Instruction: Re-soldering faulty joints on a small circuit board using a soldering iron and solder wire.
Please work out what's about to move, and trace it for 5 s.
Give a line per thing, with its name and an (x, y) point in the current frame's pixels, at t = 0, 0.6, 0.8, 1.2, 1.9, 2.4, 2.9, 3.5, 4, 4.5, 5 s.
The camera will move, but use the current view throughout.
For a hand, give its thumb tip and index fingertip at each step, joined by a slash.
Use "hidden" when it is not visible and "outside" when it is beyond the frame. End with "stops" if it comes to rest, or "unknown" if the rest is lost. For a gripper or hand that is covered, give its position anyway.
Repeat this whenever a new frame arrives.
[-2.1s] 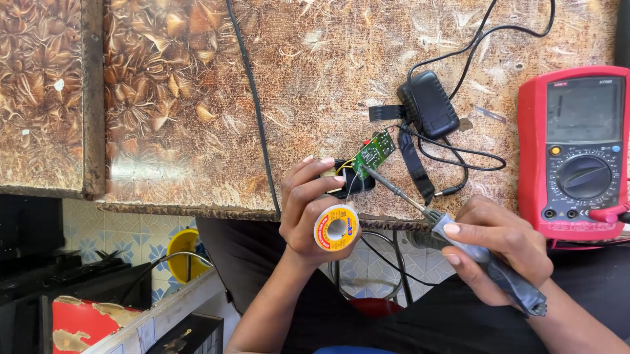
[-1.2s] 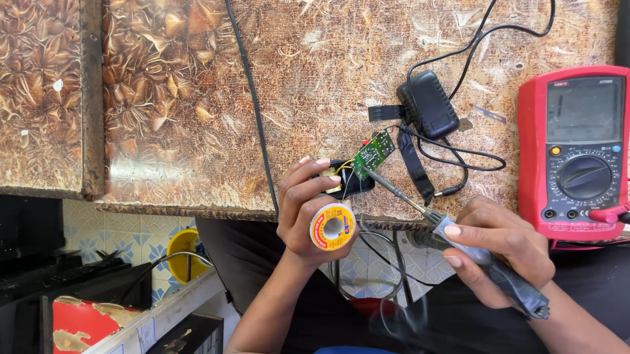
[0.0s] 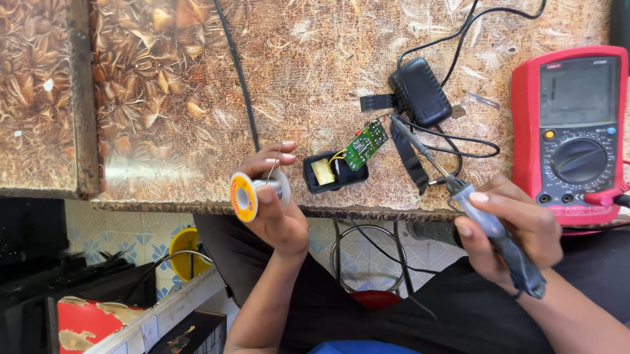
soldering iron with grey handle: (469, 199) (453, 207) (442, 234) (347, 155) (251, 183) (287, 165) (321, 153) (312, 161) (277, 157) (284, 164) (288, 163)
solder wire spool with yellow label: (256, 195) (243, 194) (199, 162) (218, 149) stops
green circuit board wired to black casing: (364, 147) (364, 147) (364, 147) (364, 147) (364, 147) (364, 147) (363, 141) (362, 144) (358, 168) (364, 173) (362, 173)
left hand: (265, 189)/(273, 169) (266, 185)/(232, 178) (222, 157)/(183, 151) (233, 153)/(206, 130) (294, 222)/(289, 209) (353, 191)/(310, 157) (359, 177)/(329, 171) (352, 177)/(334, 152) (336, 195)/(300, 187) (341, 195)/(304, 192) (338, 197)/(301, 196)
right hand: (464, 223)/(483, 196) (444, 226)/(462, 201) (428, 253)/(430, 243) (341, 172)/(329, 175) (377, 173)/(353, 162) (487, 108)/(465, 73) (484, 107)/(470, 67) (483, 117)/(472, 80) (480, 126)/(472, 105) (506, 102)/(489, 84) (486, 116)/(471, 90)

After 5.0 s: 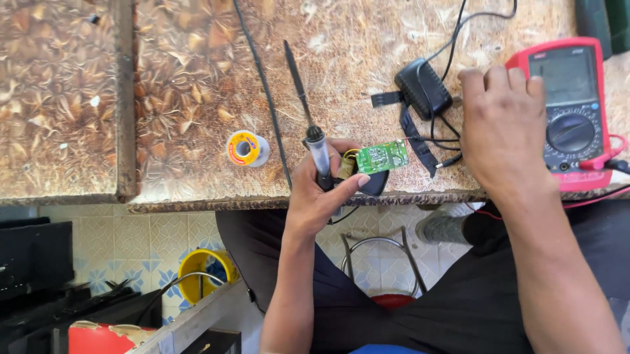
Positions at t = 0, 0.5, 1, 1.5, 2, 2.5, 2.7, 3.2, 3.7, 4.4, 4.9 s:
soldering iron with grey handle: (317, 146) (321, 148) (325, 148) (326, 147) (325, 147) (330, 151) (333, 153) stops
small thin metal blade: hidden hidden hidden hidden (411, 140) (369, 141) (373, 145) (368, 152) (373, 148) hidden hidden
left hand: (363, 174)/(330, 175) (361, 178)/(331, 178) (363, 177)/(334, 179) (364, 180)/(335, 180) (359, 175)/(332, 179) (366, 174)/(336, 181) (368, 176)/(337, 183) (371, 179)/(341, 185) (372, 177)/(352, 178) (373, 177)/(351, 179) (374, 177)/(365, 161)
right hand: (487, 102)/(471, 81) (471, 108)/(469, 99) (470, 111)/(466, 98) (464, 111)/(460, 96) (425, 126)/(429, 123) (395, 144)/(380, 139) (387, 150)/(385, 149) (381, 154)/(379, 153) (388, 148)/(388, 149) (401, 147)/(399, 146) (399, 149)/(399, 149)

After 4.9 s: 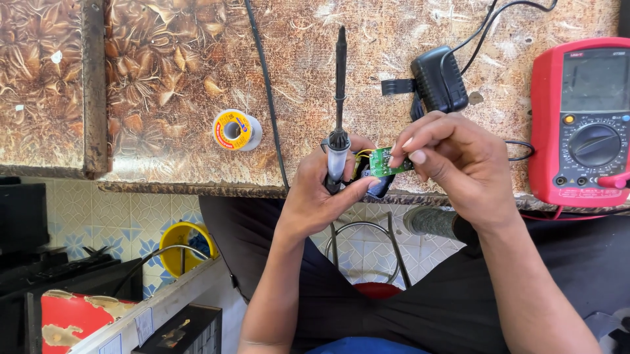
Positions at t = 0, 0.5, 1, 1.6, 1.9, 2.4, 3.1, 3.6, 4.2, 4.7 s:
left hand: (377, 178)/(369, 160) (376, 179)/(358, 174) (375, 179)/(343, 183) (376, 180)/(344, 182) (376, 179)/(368, 156) stops
right hand: (410, 151)/(409, 151) (414, 150)/(413, 149) (422, 145)/(421, 145) (414, 145)/(408, 139) (406, 148)/(387, 140) (399, 156)/(393, 156) (396, 153)/(390, 158) (398, 152)/(390, 160) (400, 154)/(391, 162) (397, 152)/(389, 157)

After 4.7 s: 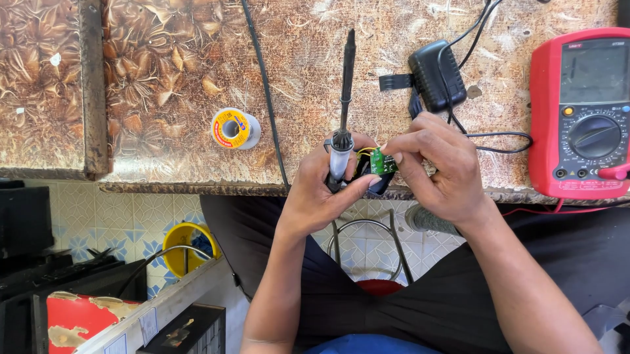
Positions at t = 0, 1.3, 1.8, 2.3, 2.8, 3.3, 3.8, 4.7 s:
left hand: (377, 175)/(371, 151) (374, 176)/(350, 182) stops

